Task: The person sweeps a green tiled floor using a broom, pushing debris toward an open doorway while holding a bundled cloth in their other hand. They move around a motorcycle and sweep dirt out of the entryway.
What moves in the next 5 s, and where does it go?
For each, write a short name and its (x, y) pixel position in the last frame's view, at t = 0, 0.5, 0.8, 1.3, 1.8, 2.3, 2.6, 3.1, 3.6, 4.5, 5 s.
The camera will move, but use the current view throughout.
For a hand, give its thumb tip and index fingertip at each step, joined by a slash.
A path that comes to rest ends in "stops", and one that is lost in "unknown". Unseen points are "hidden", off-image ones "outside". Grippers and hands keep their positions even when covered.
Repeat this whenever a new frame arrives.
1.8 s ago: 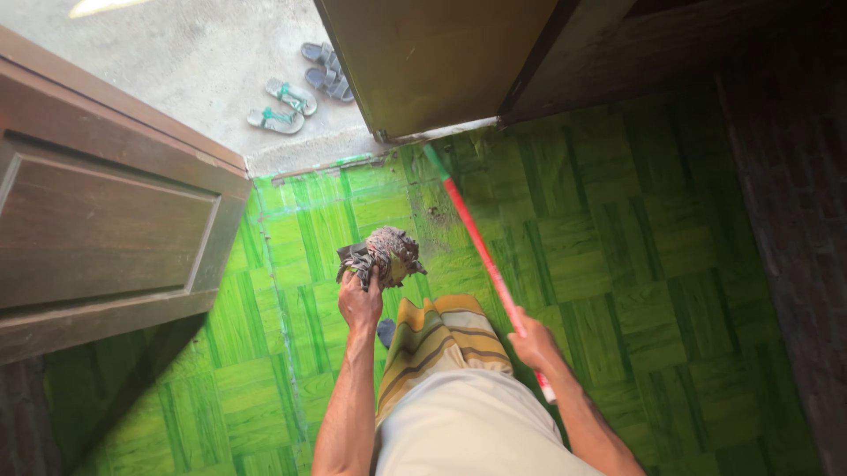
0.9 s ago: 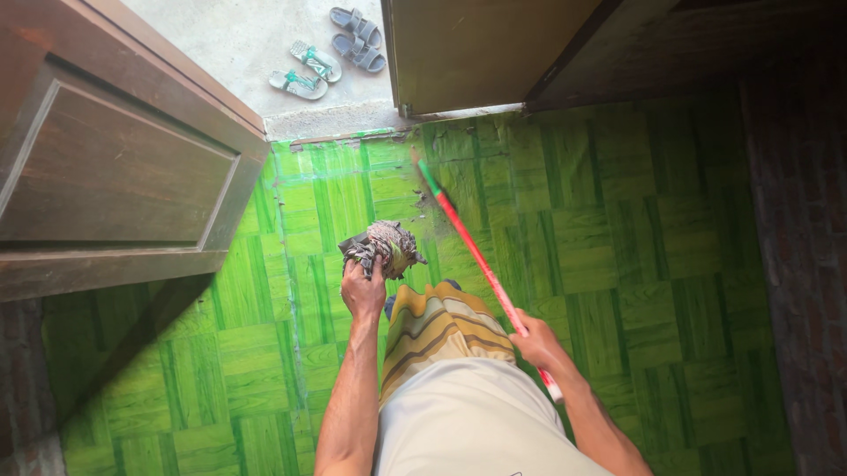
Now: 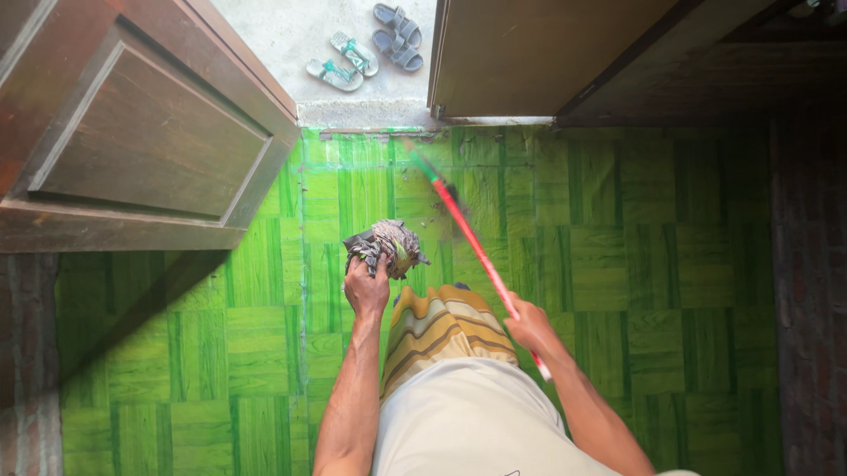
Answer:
red-handled broom with green head: (474, 243) (521, 280) (480, 282) (478, 257) (474, 305) (504, 278) (505, 329) (453, 294) (460, 277) (392, 100) (419, 214)
shaggy gray cloth mat with green center: (385, 247) (382, 249) (381, 255) (379, 255) (364, 266) (370, 257) (369, 256) (345, 255) (337, 253) (335, 244) (345, 241)
left hand: (383, 256)/(376, 263) (377, 260)/(370, 268) (376, 265)/(370, 265) (372, 267)/(367, 268) (363, 274)/(359, 275) (364, 270)/(359, 273) (363, 268)/(357, 275) (346, 265)/(342, 268) (336, 264)/(332, 270) (331, 256)/(331, 258) (339, 254)/(337, 259)
right hand: (510, 322)/(507, 290) (532, 347)/(535, 334) (495, 343)/(493, 332) (505, 350)/(514, 325) (492, 365)/(486, 342) (521, 365)/(529, 337) (514, 387)/(514, 384) (468, 341)/(464, 332) (492, 358)/(489, 336) (437, 194)/(436, 183) (481, 251)/(469, 228)

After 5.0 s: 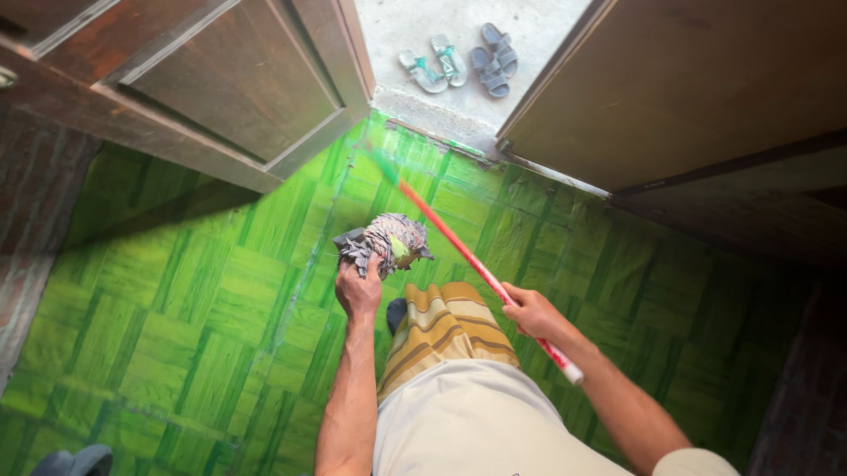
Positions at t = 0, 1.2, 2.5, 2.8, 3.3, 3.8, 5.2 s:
red-handled broom with green head: (461, 246) (493, 146) (467, 171) (474, 218) (482, 155) (487, 165) (502, 187)
shaggy gray cloth mat with green center: (385, 245) (383, 243) (417, 238) (408, 237) (392, 247) (397, 251) (387, 258)
left hand: (375, 255)/(370, 257) (377, 257)/(370, 261) (412, 247)/(405, 250) (400, 248)/(394, 252) (388, 260)/(385, 262) (390, 261)/(384, 263) (370, 246)/(370, 242)
right hand: (505, 307)/(502, 279) (520, 228)/(523, 207) (493, 242)/(490, 225) (514, 282)/(510, 254) (510, 223)/(511, 199) (506, 240)/(510, 215) (513, 309)/(517, 307)

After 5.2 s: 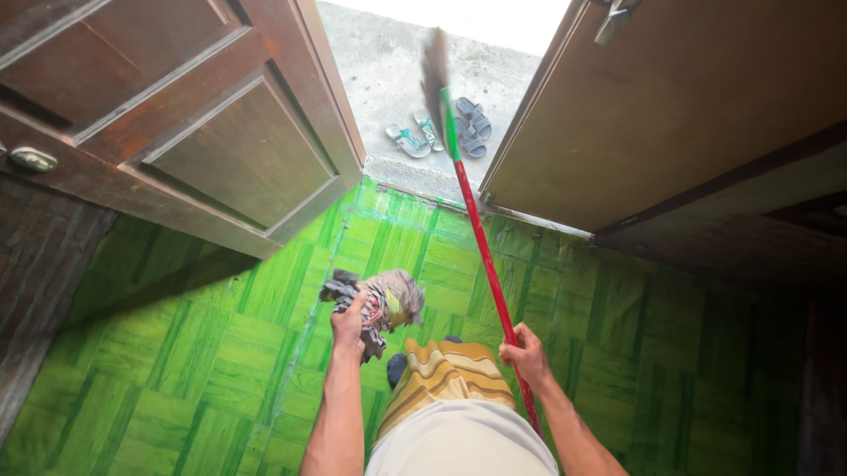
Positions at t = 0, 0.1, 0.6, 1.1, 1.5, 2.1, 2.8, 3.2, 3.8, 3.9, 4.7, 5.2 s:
red-handled broom with green head: (478, 227) (479, 238) (631, 124) (443, 337) (534, 212) (432, 305) (483, 261) (434, 285) (455, 247) (421, 302) (526, 200) (438, 267)
shaggy gray cloth mat with green center: (379, 303) (380, 306) (341, 139) (318, 365) (337, 224) (310, 346) (338, 149) (337, 314) (331, 133) (287, 231) (336, 146) (336, 301)
left hand: (362, 292)/(362, 288) (370, 281)/(371, 280) (297, 184)/(305, 175) (317, 267)/(318, 261) (314, 232)/(312, 225) (308, 268)/(317, 280) (318, 202)/(327, 201) (316, 259)/(318, 257) (314, 195)/(320, 185) (302, 212)/(303, 198) (316, 198)/(314, 187) (329, 243)/(330, 237)
right hand: (503, 340)/(506, 338) (501, 344)/(502, 343) (583, 226)/(567, 233) (498, 386)/(503, 392) (539, 251)/(531, 259) (489, 371)/(494, 375) (496, 285)/(495, 293) (492, 349)/(496, 368) (488, 294)/(490, 297) (490, 338)/(492, 344) (524, 247)/(514, 246) (482, 322)/(491, 341)

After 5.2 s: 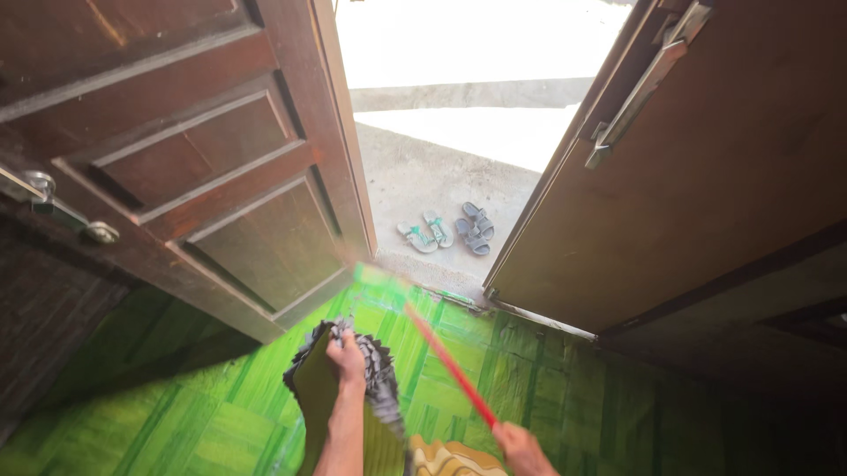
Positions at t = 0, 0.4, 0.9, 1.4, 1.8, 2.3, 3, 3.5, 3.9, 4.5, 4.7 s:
red-handled broom with green head: (447, 360) (596, 191) (442, 411) (587, 175) (432, 392) (497, 387) outside outside (496, 383) (460, 396) (484, 459)
shaggy gray cloth mat with green center: (344, 390) (371, 265) (346, 407) (359, 262) (334, 410) (372, 389) (406, 399) (407, 385) (410, 399) (386, 458) outside
left hand: (345, 329)/(346, 323) (352, 295)/(353, 289) (345, 337)/(331, 321) (340, 304)/(325, 285) (347, 331)/(341, 317) (356, 390)/(343, 376) (405, 395)/(397, 371) (402, 414)/(394, 386) (404, 418)/(394, 391) outside/(359, 458) outside
right hand: (492, 421)/(501, 443) (563, 324)/(548, 323) (490, 449)/(502, 469) (553, 318)/(541, 332) (484, 452)/(496, 474) (507, 436)/(511, 427) outside outside (501, 404)/(498, 404) (513, 439)/(490, 407) (539, 475)/(516, 450)

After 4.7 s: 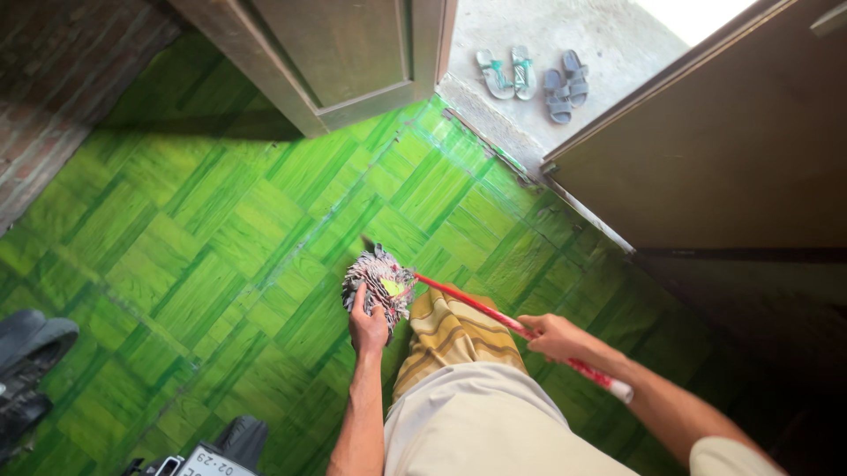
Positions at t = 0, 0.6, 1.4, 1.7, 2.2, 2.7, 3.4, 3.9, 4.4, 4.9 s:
red-handled broom with green head: (487, 311) (497, 215) (520, 282) (519, 280) (535, 263) (535, 287) (424, 387) (506, 297) outside outside
shaggy gray cloth mat with green center: (380, 284) (360, 335) (383, 375) (390, 375) (425, 380) (437, 430) outside outside outside outside
left hand: (375, 306)/(363, 283) (356, 357)/(342, 332) (384, 398)/(371, 370) (391, 402)/(372, 376) (427, 404)/(400, 385) (437, 457)/(407, 444) outside outside outside outside
right hand: (533, 343)/(519, 316) (520, 271)/(516, 247) (540, 332)/(538, 305) (561, 333)/(555, 321) (573, 286)/(572, 283) (585, 318)/(569, 305) (457, 395)/(447, 384) (544, 331)/(542, 319) outside/(490, 469) outside

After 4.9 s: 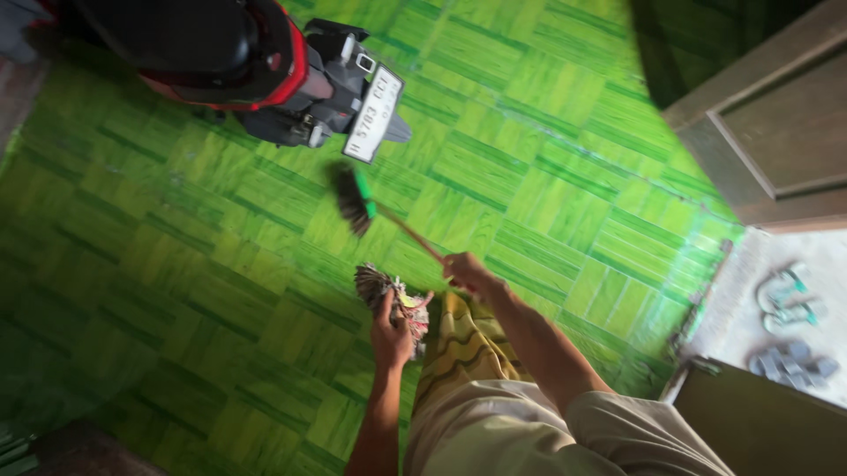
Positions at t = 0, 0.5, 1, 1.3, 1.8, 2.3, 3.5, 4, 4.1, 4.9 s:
red-handled broom with green head: (421, 242) (603, 225) (671, 256) (575, 195) (515, 189) (627, 212) (573, 100) (456, 18) (433, 11) (577, 14)
shaggy gray cloth mat with green center: (396, 303) (470, 244) (532, 203) (490, 209) (464, 204) stops
left hand: (398, 316)/(389, 289) (466, 265)/(463, 236) (525, 228)/(525, 197) (461, 242)/(450, 220) (489, 232)/(473, 209) (518, 198)/(512, 169) (454, 58)/(449, 26) (456, 3)/outside outside outside
right hand: (441, 267)/(435, 265) (617, 275)/(612, 290) (654, 328)/(654, 318) (599, 277)/(598, 259) (543, 235)/(540, 221) (619, 275)/(621, 266) (556, 150)/(561, 154) (497, 70)/(494, 62) (467, 44)/(466, 43) (568, 67)/(574, 67)

